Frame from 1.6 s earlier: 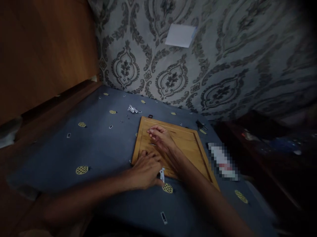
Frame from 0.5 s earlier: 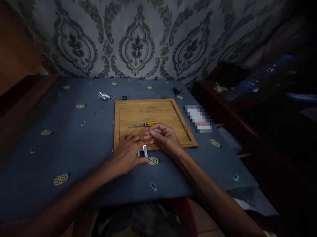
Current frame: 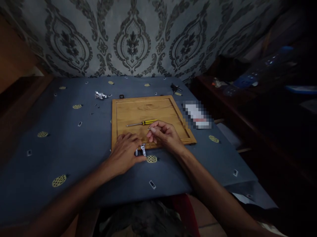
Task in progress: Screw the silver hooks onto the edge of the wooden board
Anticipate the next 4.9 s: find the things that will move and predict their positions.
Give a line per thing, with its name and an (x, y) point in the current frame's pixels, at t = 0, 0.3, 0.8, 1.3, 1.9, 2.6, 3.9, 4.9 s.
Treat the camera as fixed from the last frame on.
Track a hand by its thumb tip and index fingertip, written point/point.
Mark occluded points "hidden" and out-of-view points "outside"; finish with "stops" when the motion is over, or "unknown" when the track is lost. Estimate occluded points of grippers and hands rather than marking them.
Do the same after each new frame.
small screw: (149, 129) (148, 132) (146, 139) (144, 143) (143, 144) (142, 145) stops
right hand: (150, 128)/(150, 130) (149, 130)/(149, 132) (146, 138)/(148, 139) (143, 142)/(145, 144) (143, 143)/(144, 145) (142, 144)/(144, 145) (141, 147)/(143, 147) (142, 147)/(143, 148)

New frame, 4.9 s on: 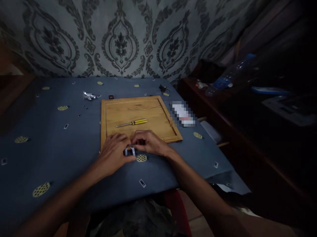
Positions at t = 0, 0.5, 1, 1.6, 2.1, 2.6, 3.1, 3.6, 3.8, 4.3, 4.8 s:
right hand: (132, 147)/(133, 147) (131, 146)/(133, 147) (136, 145)/(131, 144) (136, 147)/(133, 147) (136, 146)/(134, 148) (136, 147)/(135, 149) (136, 147)/(134, 148) (137, 147)/(134, 151) (137, 146)/(134, 150) (145, 127)/(139, 122) (144, 126)/(140, 124)

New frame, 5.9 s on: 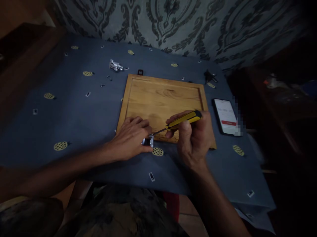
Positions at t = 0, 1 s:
right hand: (181, 120)/(176, 120) (159, 123)/(168, 122)

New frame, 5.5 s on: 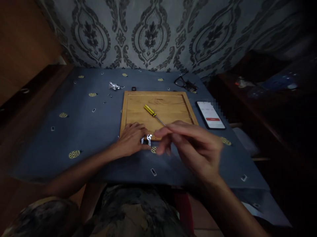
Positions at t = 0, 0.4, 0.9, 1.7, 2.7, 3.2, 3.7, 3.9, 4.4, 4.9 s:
yellow and black screwdriver: (155, 115) (155, 115) (158, 112) (167, 119) (159, 123) (157, 124) (160, 124) (170, 120) (164, 123) (162, 123)
right hand: (167, 133)/(154, 127) (160, 122)/(158, 118) (155, 113)/(157, 113) (161, 121)/(167, 120) (151, 128)/(153, 124) (147, 131)/(155, 128) (152, 124)/(160, 125) (166, 116)/(168, 120) (159, 121)/(162, 122) (153, 127)/(157, 124)

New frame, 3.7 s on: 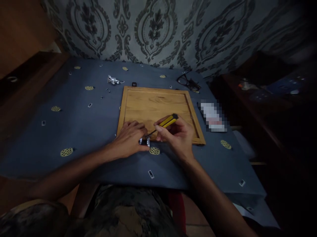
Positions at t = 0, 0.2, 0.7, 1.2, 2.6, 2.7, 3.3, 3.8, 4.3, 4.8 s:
yellow and black screwdriver: (162, 125) (174, 121) (167, 124) (165, 124) (168, 124) (168, 124) (159, 123) (155, 121) (168, 122) (167, 121)
right hand: (154, 125)/(162, 126) (169, 116)/(171, 121) (161, 121)/(164, 123) (154, 128)/(158, 125) (157, 123)/(163, 126) (156, 124)/(163, 127) (146, 127)/(157, 129) (149, 127)/(154, 127) (160, 122)/(164, 123) (162, 122)/(164, 124)

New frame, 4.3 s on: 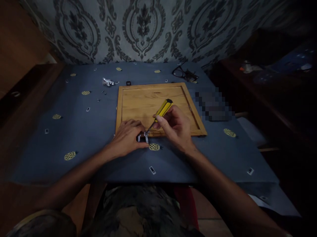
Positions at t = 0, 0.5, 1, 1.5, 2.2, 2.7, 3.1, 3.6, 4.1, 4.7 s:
right hand: (153, 117)/(158, 118) (154, 117)/(159, 119) (153, 118)/(158, 119) (146, 122)/(152, 123) (148, 119)/(156, 122) (151, 119)/(158, 122) (146, 123)/(154, 121) (144, 127)/(149, 123) (149, 119)/(158, 120) (147, 123)/(152, 123)

